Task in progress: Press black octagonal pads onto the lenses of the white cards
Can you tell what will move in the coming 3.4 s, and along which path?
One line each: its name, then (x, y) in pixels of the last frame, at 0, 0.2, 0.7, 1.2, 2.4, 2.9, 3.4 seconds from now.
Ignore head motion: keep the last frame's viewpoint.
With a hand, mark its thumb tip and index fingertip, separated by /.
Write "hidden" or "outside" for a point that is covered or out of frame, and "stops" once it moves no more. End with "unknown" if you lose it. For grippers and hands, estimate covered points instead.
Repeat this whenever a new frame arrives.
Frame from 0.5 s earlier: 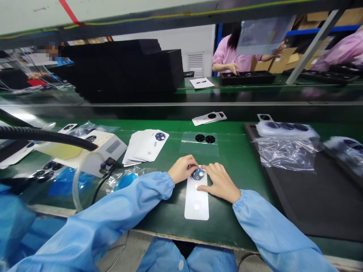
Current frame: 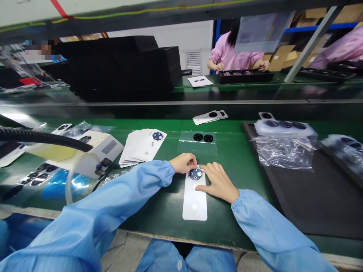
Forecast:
round blue protective film: (195, 174) (196, 175) (199, 180) (167, 193) hidden hidden hidden
small white wiping cloth: hidden hidden hidden hidden (211, 168) (217, 156) (215, 163)
left hand: (199, 168)/(197, 166) (197, 168)/(196, 167) (193, 186)/(197, 188) (158, 191)/(160, 190) (147, 181)/(152, 177) (203, 146)/(203, 144) (198, 197)/(197, 163)
right hand: (196, 189)/(198, 167) (196, 189)/(199, 168) (196, 186)/(198, 168) (199, 180)/(198, 167) (204, 169)/(203, 163) (216, 159)/(214, 153) (212, 162)/(209, 161)

